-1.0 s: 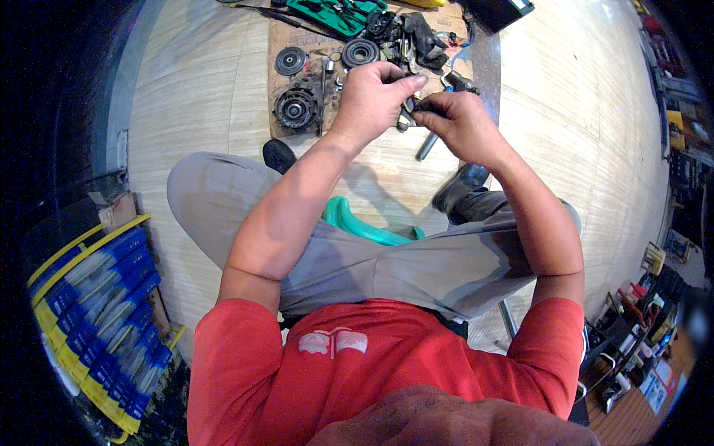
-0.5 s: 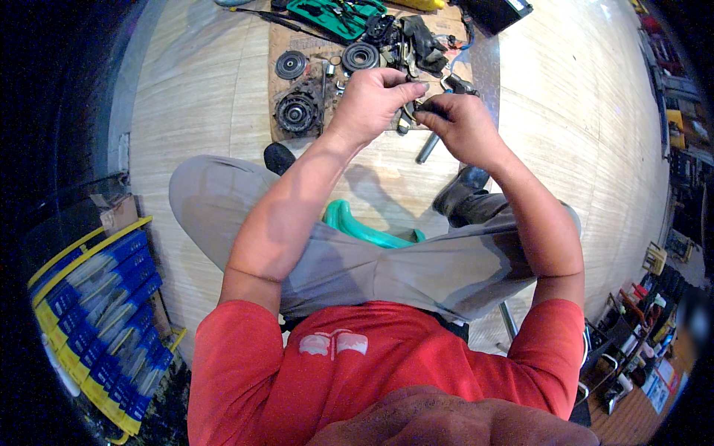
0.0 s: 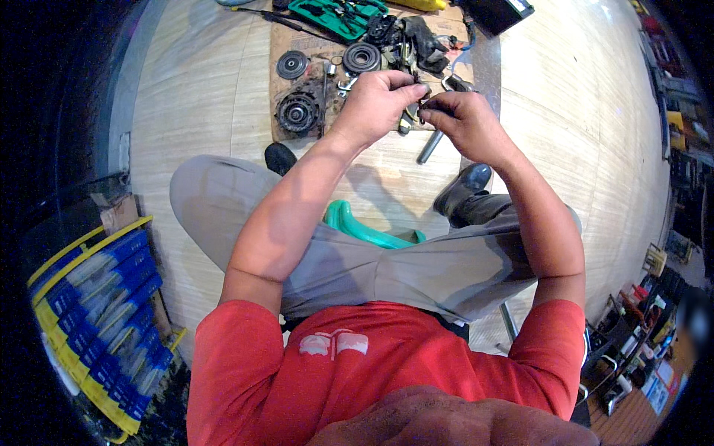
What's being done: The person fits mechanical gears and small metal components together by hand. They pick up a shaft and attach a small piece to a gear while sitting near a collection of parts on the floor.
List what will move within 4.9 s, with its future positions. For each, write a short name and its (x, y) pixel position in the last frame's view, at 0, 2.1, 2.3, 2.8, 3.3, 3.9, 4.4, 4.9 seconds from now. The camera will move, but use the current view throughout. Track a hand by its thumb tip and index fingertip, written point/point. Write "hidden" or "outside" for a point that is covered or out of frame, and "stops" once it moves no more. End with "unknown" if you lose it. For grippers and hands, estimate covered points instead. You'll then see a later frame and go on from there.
small dark metal component: (423, 107) (423, 109) (423, 108) (415, 111) (428, 104) (434, 97) (435, 104) (428, 99)
left hand: (425, 90)/(425, 92) (429, 95)/(419, 98) (428, 93)/(417, 98) (423, 89)/(407, 97) (416, 84)/(419, 83) (398, 71)/(403, 74) (396, 64)/(405, 65) (408, 74)/(412, 76)
right hand: (425, 116)/(430, 115) (420, 120)/(428, 116) (421, 118)/(426, 112) (413, 124)/(425, 121) (426, 114)/(437, 110) (430, 99)/(433, 92) (430, 89)/(421, 101) (420, 101)/(420, 103)

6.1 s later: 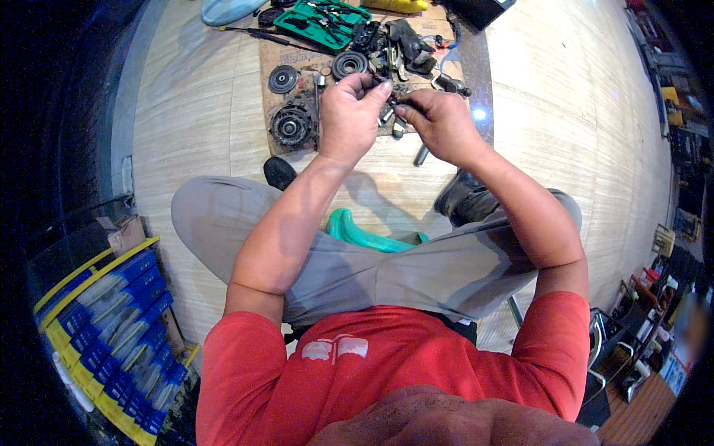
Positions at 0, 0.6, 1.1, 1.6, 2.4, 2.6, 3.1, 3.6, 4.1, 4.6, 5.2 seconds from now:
small dark metal component: (405, 105) (409, 104) (411, 104) (406, 110) (406, 112) (406, 114) (415, 117) (406, 110) (412, 127) (407, 112) (423, 113)
left hand: (388, 85)/(388, 84) (386, 77)/(392, 77) (388, 76)/(395, 76) (390, 84)/(390, 83) (389, 82)/(392, 83) (390, 84)/(394, 85) (385, 76)/(390, 76) (388, 81)/(388, 86) (385, 76)/(399, 76) (385, 79)/(386, 92) (375, 70)/(389, 75)
right hand: (399, 112)/(405, 110) (403, 109)/(412, 120) (405, 114)/(414, 119) (402, 116)/(413, 120) (401, 121)/(411, 122) (399, 125)/(409, 134) (403, 105)/(404, 121) (397, 117)/(409, 115) (401, 119)/(411, 140) (403, 118)/(417, 118) (413, 93)/(410, 116)

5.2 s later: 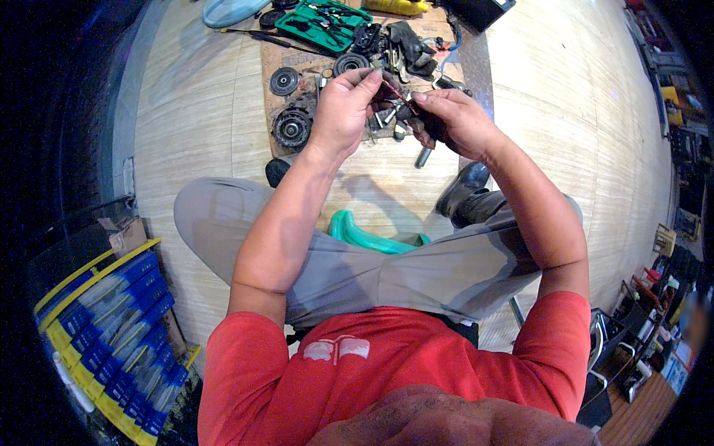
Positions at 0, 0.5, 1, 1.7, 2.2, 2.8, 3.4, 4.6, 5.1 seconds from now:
small dark metal component: (424, 115) (411, 109) (420, 109) (416, 116) (408, 113) (408, 110) (409, 103) (410, 109) (413, 111)
left hand: (377, 72)/(391, 77) (385, 77)/(390, 88) (371, 74)/(378, 83) (379, 74)/(392, 79) (384, 80)/(395, 86) (384, 82)/(391, 89) (394, 85)/(402, 84) (386, 81)/(396, 87) (370, 78)/(380, 81)
right hand: (414, 94)/(412, 118) (406, 110)/(416, 126) (413, 94)/(407, 113) (405, 108)/(403, 121) (400, 119)/(407, 132) (402, 120)/(408, 113) (405, 109)/(406, 110) (402, 116)/(407, 116) (405, 107)/(406, 113)

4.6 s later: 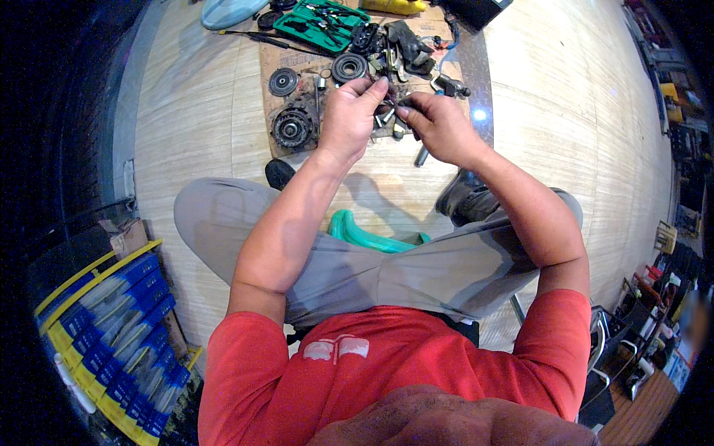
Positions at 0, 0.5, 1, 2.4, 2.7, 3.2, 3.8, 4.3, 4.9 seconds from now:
small dark metal component: (407, 107) (411, 109) (412, 108) (410, 106) (412, 107) (411, 101) (413, 101) (412, 102) (425, 86)
left hand: (382, 80)/(392, 85) (366, 77)/(377, 80) (376, 79)/(387, 82) (373, 76)/(384, 79) (363, 73)/(373, 75) (368, 76)/(379, 78) (373, 78)/(386, 78) (376, 81)/(386, 80) (291, 55)/(303, 42)
right hand: (399, 114)/(404, 114) (402, 105)/(404, 111) (402, 105)/(409, 119) (403, 106)/(403, 110) (403, 99)/(404, 108) (402, 103)/(406, 108) (402, 107)/(407, 104) (401, 113)/(407, 108) (414, 70)/(408, 77)

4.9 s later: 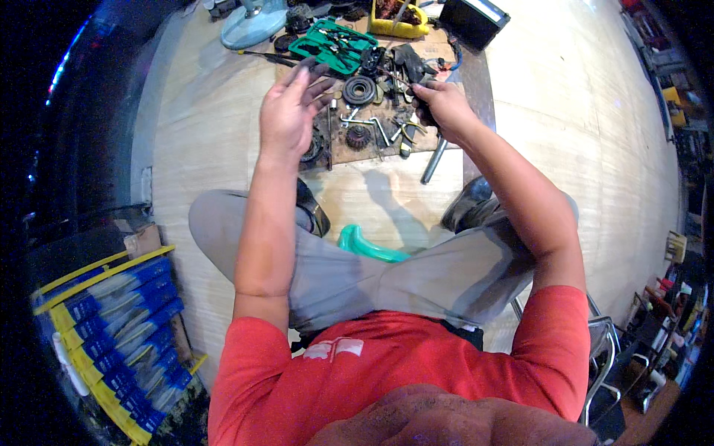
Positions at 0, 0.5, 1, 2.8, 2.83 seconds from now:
small dark metal component: (424, 103) (421, 90) (415, 93) (413, 86) (412, 71)
left hand: (303, 73)/(314, 62) (244, 58)/(249, 50) (309, 94)/(310, 70) (300, 88)/(302, 62) (296, 92)/(297, 66)
right hand: (413, 88)/(408, 95) (407, 78)/(409, 82) (402, 98)/(407, 101) (398, 73)/(398, 78) (396, 61)/(395, 66)

